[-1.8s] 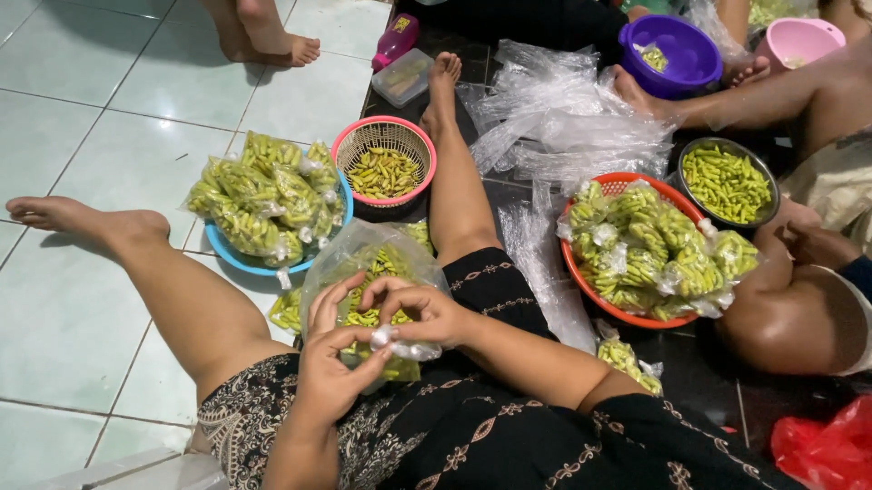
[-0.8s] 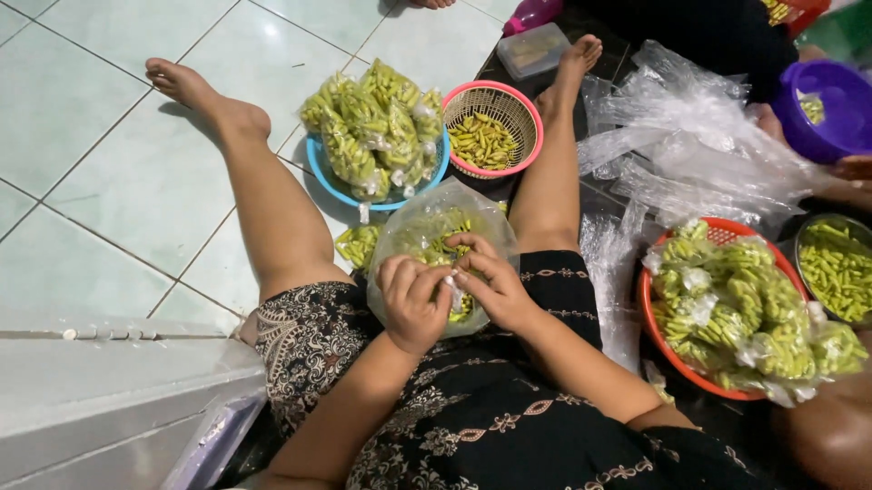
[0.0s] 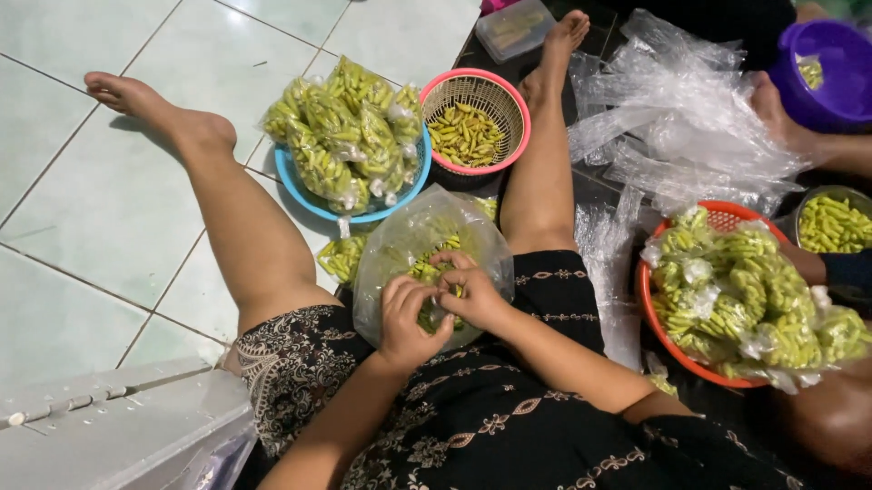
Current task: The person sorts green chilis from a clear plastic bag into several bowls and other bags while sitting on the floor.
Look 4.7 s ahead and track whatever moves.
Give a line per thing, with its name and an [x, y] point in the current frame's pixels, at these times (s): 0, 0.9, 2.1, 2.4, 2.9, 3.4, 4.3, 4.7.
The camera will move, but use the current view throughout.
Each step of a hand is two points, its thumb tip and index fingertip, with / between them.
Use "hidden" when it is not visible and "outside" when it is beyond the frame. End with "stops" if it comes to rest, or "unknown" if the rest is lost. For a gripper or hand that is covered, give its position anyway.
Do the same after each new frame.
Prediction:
large clear plastic bag of green chilis: [432, 252] [432, 252] [432, 283] [423, 255] [420, 257] [407, 257] [448, 224] [460, 220]
left hand: [448, 313]/[437, 290] [460, 328]/[453, 296] [368, 282]/[364, 284] [352, 241]/[359, 257] [334, 255]/[337, 269] [325, 253]/[320, 267] [349, 250]/[327, 227] [362, 231]/[367, 231]
right hand: [439, 296]/[444, 299] [484, 311]/[483, 300] [842, 237]/[858, 236] [494, 250]/[534, 197] [504, 208]/[503, 198] [476, 238]/[500, 186] [505, 191]/[500, 202] [536, 189]/[528, 197]

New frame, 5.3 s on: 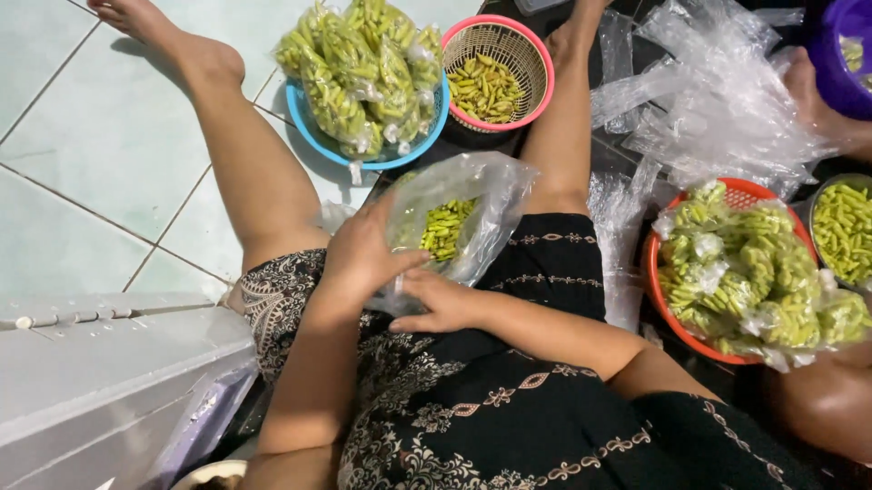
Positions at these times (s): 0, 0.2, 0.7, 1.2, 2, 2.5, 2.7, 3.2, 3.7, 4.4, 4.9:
large clear plastic bag of green chilis: [450, 225] [439, 229] [442, 232] [426, 236] [448, 226] stops
small clear plastic bag: hidden hidden hidden hidden hidden hidden hidden [605, 221] [651, 259] [470, 249] [458, 251]
left hand: [418, 248]/[387, 200] [370, 224]/[374, 202] [393, 254]/[419, 212] [348, 235]/[352, 180] [393, 246]/[412, 182] [379, 231]/[373, 201] [293, 200]/[304, 203] [285, 199]/[296, 203] [406, 281]/[397, 254] [508, 334]/[458, 249] [454, 287]/[449, 272]
right hand: [394, 328]/[389, 297] [416, 264]/[401, 242] [463, 225]/[484, 188] [447, 320]/[435, 287] [464, 198]/[478, 198] [518, 216]/[495, 206] [613, 165]/[611, 159] [619, 187]/[617, 185] [691, 280]/[711, 270] [497, 287]/[498, 270] [479, 291]/[476, 273]

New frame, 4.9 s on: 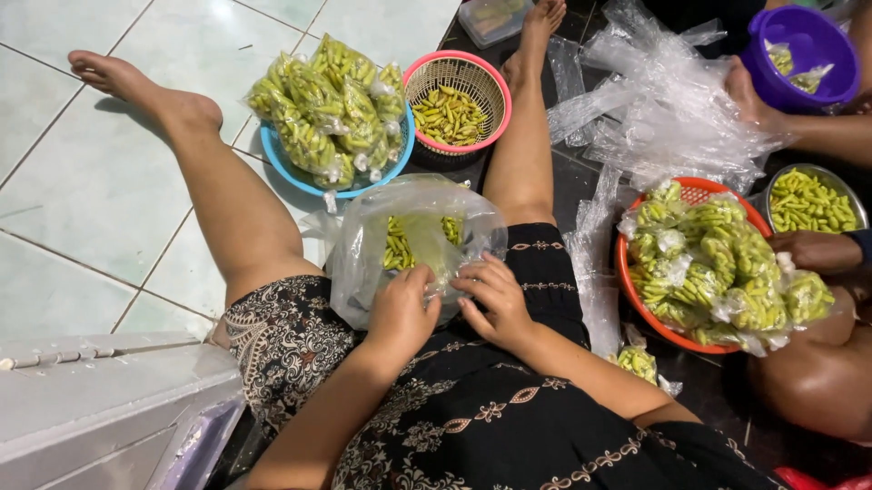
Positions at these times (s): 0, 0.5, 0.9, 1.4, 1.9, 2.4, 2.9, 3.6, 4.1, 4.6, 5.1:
small clear plastic bag: [436, 261] [434, 263] [438, 268] [439, 266] [436, 265] [436, 262] [388, 245] [392, 254] stops
left hand: [436, 297]/[429, 283] [430, 296]/[429, 291] [436, 295]/[431, 286] [446, 287]/[447, 285] [452, 289]/[429, 274] [426, 279]/[433, 283] [382, 270]/[379, 232] [386, 281]/[385, 242] stops
right hand: [458, 298]/[454, 281] [444, 303]/[450, 273] [463, 280]/[461, 279] [468, 267]/[467, 250] [454, 271]/[457, 261] [451, 256]/[453, 245] [426, 220]/[423, 195] [412, 233]/[404, 218] [416, 241]/[403, 227] [416, 242]/[402, 228] [417, 223]/[415, 222]

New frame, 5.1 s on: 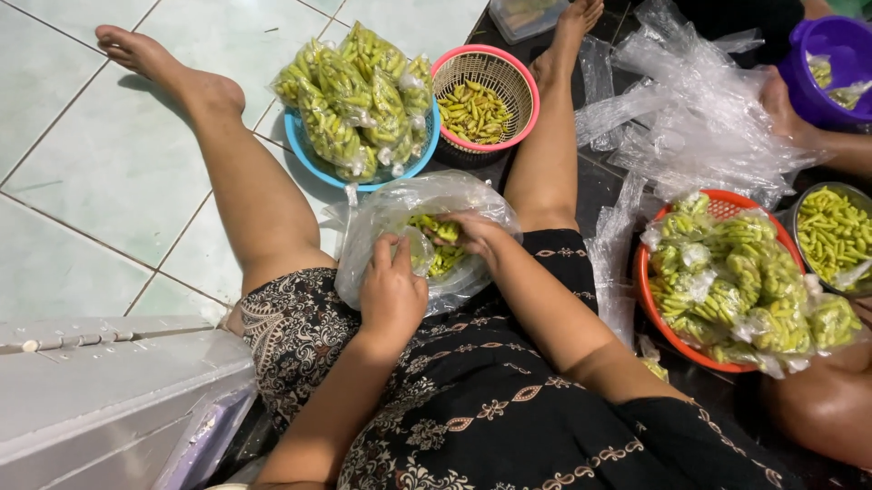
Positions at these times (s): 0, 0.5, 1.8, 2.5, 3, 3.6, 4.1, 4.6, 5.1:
small clear plastic bag: [414, 249] [413, 249] [414, 233] [425, 234] [429, 235] [432, 231] [393, 223] [374, 229] [373, 225]
handful of green chilis: [437, 227] [463, 173] [464, 209] [466, 218] [463, 220] hidden hidden hidden hidden
left hand: [406, 277]/[405, 240] [410, 274]/[408, 237] [425, 252]/[419, 224] [445, 245]/[431, 216] [449, 251]/[434, 219] [442, 249]/[429, 218] [395, 240]/[386, 201] [365, 249]/[357, 209] [363, 246]/[356, 207]
right hand: [435, 216]/[433, 215] [471, 136]/[462, 150] [493, 178]/[456, 177] [494, 188]/[472, 188] [478, 192]/[468, 191] [509, 206]/[443, 198] [451, 203]/[439, 196] [408, 265]/[396, 220] [410, 245]/[398, 220]

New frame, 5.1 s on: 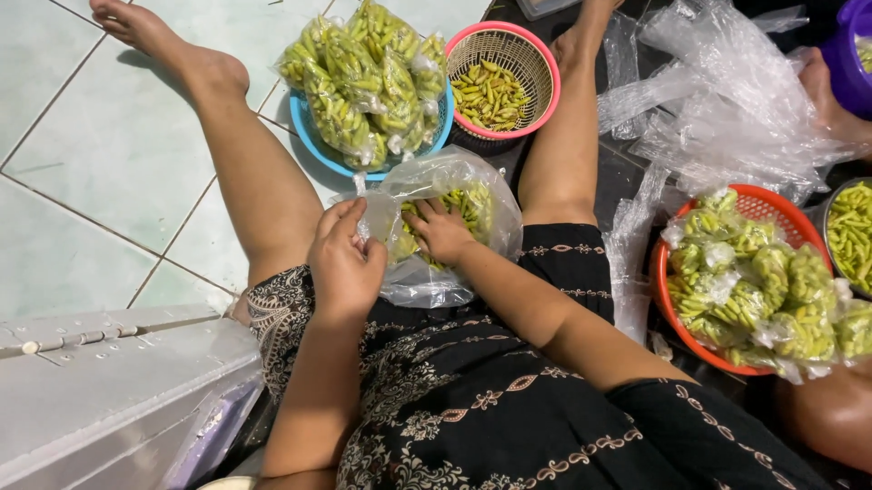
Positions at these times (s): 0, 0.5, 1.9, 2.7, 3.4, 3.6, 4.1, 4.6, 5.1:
small clear plastic bag: [379, 222] [379, 224] [408, 231] [424, 234] [390, 225] [374, 219] [381, 222] stops
handful of green chilis: hidden hidden [477, 214] [456, 220] hidden hidden hidden hidden hidden
left hand: [368, 244]/[362, 203] [371, 247]/[366, 206] [404, 252]/[400, 212] [431, 254]/[422, 215] [385, 240]/[376, 201] [370, 238]/[357, 198] [375, 242]/[365, 202] [370, 243]/[359, 203] [378, 245]/[370, 205]
right hand: [415, 239]/[404, 213] [417, 253]/[408, 219] [504, 179]/[473, 180] [494, 186]/[465, 187] [444, 225]/[437, 231] [433, 256]/[421, 217] [436, 267]/[422, 222] [437, 255]/[427, 227] [437, 253]/[428, 228]

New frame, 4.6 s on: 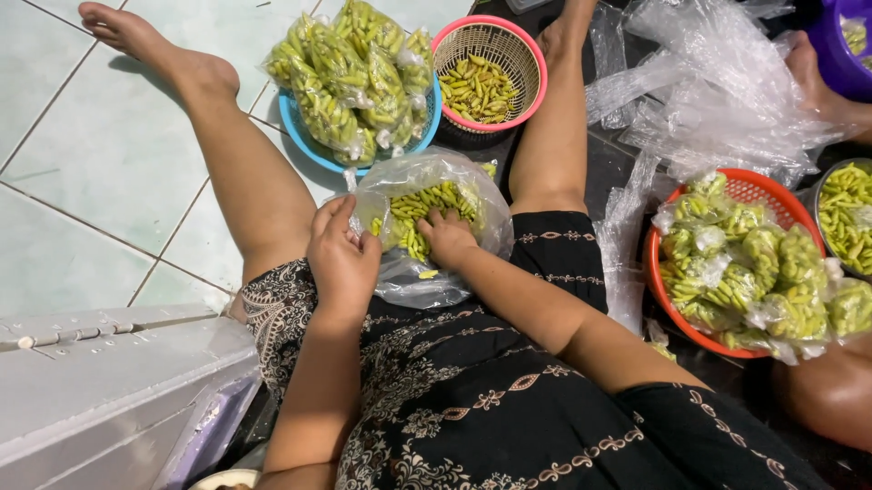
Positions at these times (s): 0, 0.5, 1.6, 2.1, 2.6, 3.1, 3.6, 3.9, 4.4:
small clear plastic bag: [372, 219] [377, 220] [395, 226] [424, 233] [423, 230] [421, 229] [422, 232] [416, 227] [381, 220]
left hand: [363, 238]/[352, 198] [371, 239]/[362, 200] [389, 244]/[383, 206] [427, 248]/[419, 212] [430, 247]/[417, 211] [428, 245]/[415, 211] [427, 248]/[421, 214] [421, 247]/[414, 211] [377, 234]/[370, 196]
right hand: [434, 251]/[422, 223] [434, 249]/[424, 224] [464, 187]/[446, 186] [463, 185]/[455, 179] [450, 188]/[445, 188] [445, 188]/[440, 189] [462, 189]/[442, 193] [430, 211]/[427, 185] [436, 244]/[433, 222]

